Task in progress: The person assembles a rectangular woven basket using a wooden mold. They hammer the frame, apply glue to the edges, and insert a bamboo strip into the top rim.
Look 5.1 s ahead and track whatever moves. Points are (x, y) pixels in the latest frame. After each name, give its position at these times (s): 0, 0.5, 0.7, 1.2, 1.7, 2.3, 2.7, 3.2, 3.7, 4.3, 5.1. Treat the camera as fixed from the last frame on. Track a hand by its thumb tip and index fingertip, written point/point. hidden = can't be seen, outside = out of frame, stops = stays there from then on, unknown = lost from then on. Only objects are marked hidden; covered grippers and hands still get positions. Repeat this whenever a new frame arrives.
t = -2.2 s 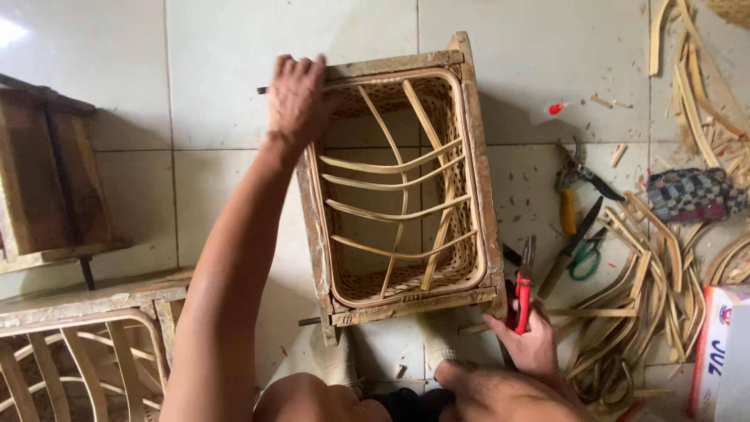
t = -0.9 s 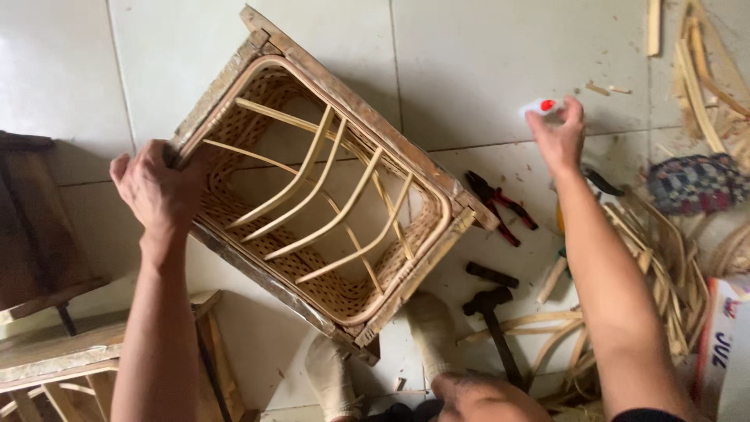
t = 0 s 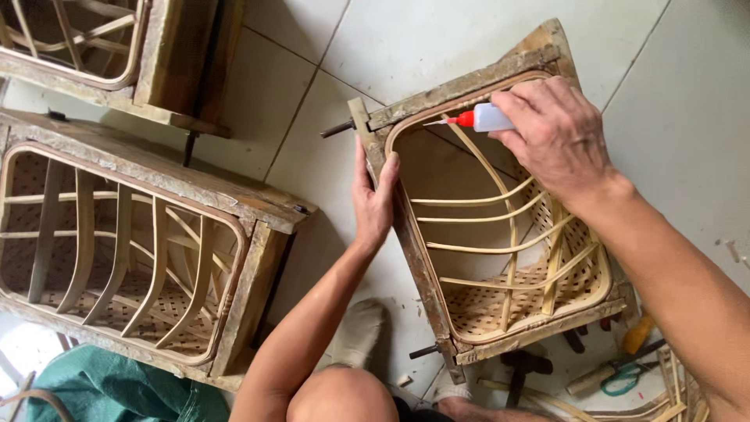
white glue bottle with red nozzle: (486, 117) (471, 113) (469, 113) (473, 108) (494, 104) (484, 105) (523, 94) (571, 77) (571, 67) (606, 134) (606, 151)
right hand: (495, 135)/(498, 98) (492, 123)/(495, 102) (492, 120)/(493, 98) (494, 107)/(498, 94) (516, 107)/(519, 94) (511, 114)/(510, 96) (538, 104)/(543, 84) (577, 84)/(585, 73) (590, 73)/(586, 68) (581, 151)/(581, 153) (586, 162)/(582, 171)

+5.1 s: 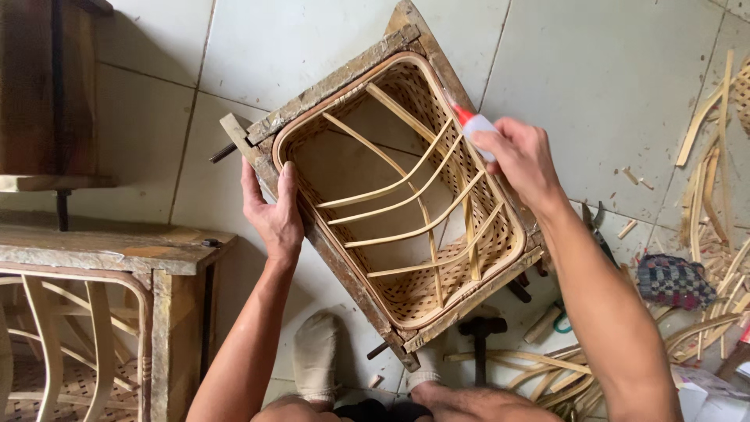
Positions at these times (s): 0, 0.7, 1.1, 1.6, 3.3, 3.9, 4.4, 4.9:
wooden mold with woven basket: (394, 190) (395, 193) (395, 191) (392, 189) hidden (403, 198) (410, 201) (414, 202)
white glue bottle with red nozzle: (478, 131) (508, 179) (516, 193) (548, 239) (540, 296) (529, 287) (509, 293) (486, 296)
right hand: (477, 136)/(478, 144) (508, 183)/(505, 189) (515, 198)/(515, 205) (546, 246)/(545, 252) (545, 306)/(554, 283) (538, 300)/(540, 278) (524, 304)/(521, 283) (498, 304)/(495, 286)

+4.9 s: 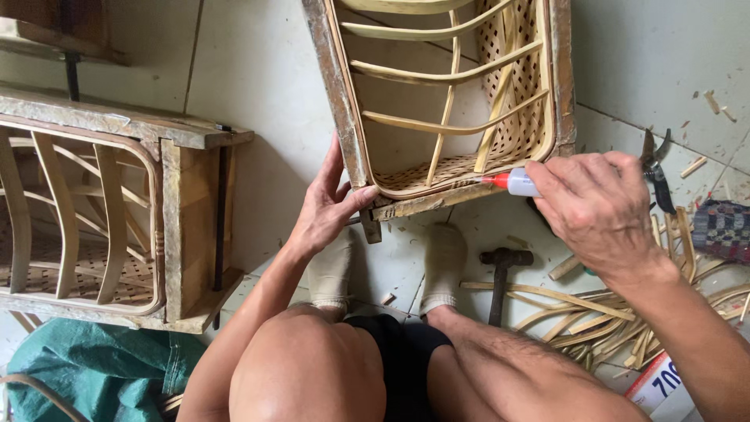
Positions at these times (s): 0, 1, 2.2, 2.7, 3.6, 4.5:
wooden mold with woven basket: (443, 80) (453, 78) (452, 59) (447, 59) (440, 46) (449, 26)
white glue bottle with red nozzle: (520, 182) (498, 193) (408, 135) (373, 129) (358, 73) outside
left hand: (375, 191)/(337, 127) (375, 195)/(340, 130) (369, 190)/(340, 135) (367, 187)/(340, 134) (369, 187)/(344, 134) (376, 185)/(353, 132)
right hand: (534, 192)/(531, 166) (508, 207)/(506, 175) (426, 116)/(406, 105) (386, 112)/(363, 101) (367, 49)/(345, 40) outside

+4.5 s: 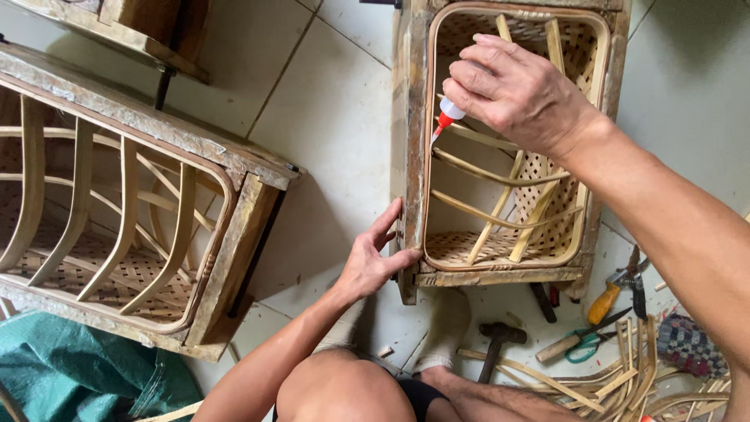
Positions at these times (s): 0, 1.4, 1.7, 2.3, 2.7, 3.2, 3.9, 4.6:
white glue bottle with red nozzle: (451, 110) (458, 12) outside (531, 26) (516, 23) (530, 22) (595, 31) (653, 70)
right hand: (469, 91)/(452, 78) outside outside (537, 46)/(547, 18) (527, 37)/(532, 14) (546, 36)/(550, 14) (607, 37)/(616, 23) (641, 94)/(656, 75)

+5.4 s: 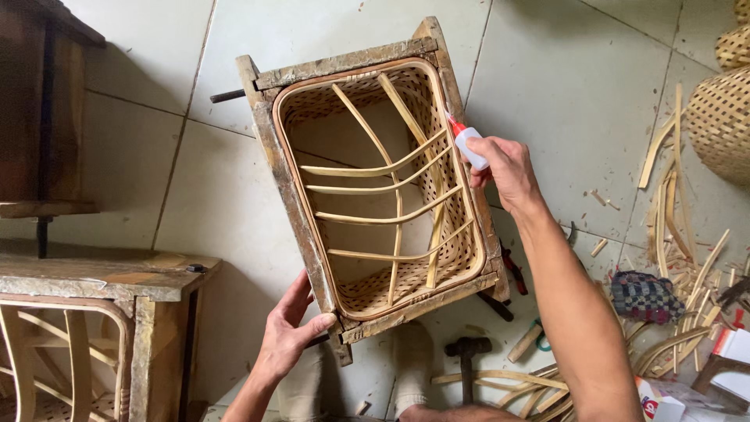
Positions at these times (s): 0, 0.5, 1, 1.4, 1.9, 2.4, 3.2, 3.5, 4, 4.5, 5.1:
wooden mold with woven basket: (377, 188) (373, 185) (378, 187) (380, 187) (374, 185) (371, 185) (365, 177) (370, 176) (361, 176) (364, 182) (360, 185)
white glue bottle with red nozzle: (470, 144) (492, 166) (464, 123) (476, 133) (488, 220) (487, 221) (557, 200) (641, 165) (537, 244) (471, 305) (463, 294)
left hand: (332, 318)/(309, 267) (331, 315)/(309, 265) (330, 316)/(308, 265) (331, 316)/(309, 264) (329, 316)/(307, 264) (326, 317)/(305, 264) (322, 309)/(301, 262) (336, 318)/(304, 271) (330, 330)/(288, 268) (309, 323)/(272, 260) (306, 323)/(270, 260)
right hand: (475, 141)/(468, 157) (497, 172)/(480, 166) (471, 116)/(462, 132) (483, 130)/(472, 142) (492, 213)/(483, 218) (487, 215)/(481, 217) (554, 199)/(530, 175) (639, 161)/(600, 132) (526, 246)/(532, 206) (474, 296)/(475, 274) (476, 296)/(472, 269)

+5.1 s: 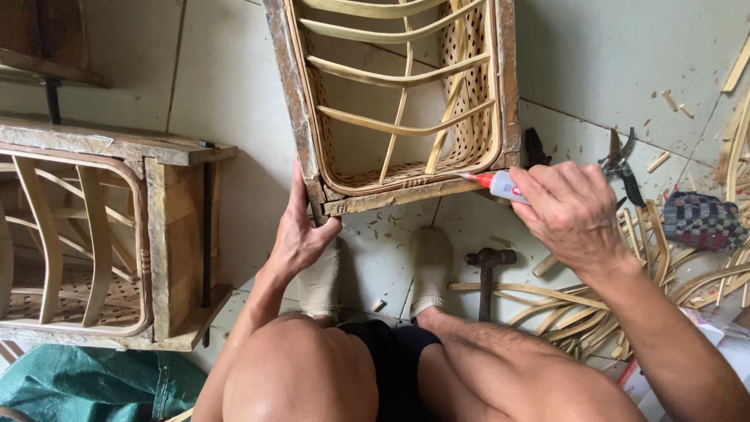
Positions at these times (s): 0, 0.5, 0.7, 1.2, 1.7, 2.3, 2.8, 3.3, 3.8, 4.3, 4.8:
wooden mold with woven basket: (396, 82) (400, 80) (404, 82) (411, 76) (416, 78) (378, 64) (408, 66) (420, 97) outside (367, 76) (399, 80)
white glue bottle with red nozzle: (502, 184) (487, 194) (468, 195) (431, 200) (416, 206) (610, 127) (601, 104) stops
left hand: (332, 220)/(297, 152) (345, 222)/(299, 154) (350, 220)/(302, 155) (347, 219)/(300, 156) (346, 221)/(302, 160) outside outside outside outside (317, 227)/(292, 206) (399, 229)/(393, 184)
right hand: (515, 204)/(515, 170) (498, 207)/(497, 176) (480, 211)/(477, 179) (447, 218)/(438, 183) (435, 221)/(424, 188) (591, 126)/(604, 122) (567, 84)/(567, 77) outside outside (434, 234)/(435, 226) (538, 245)/(565, 240)

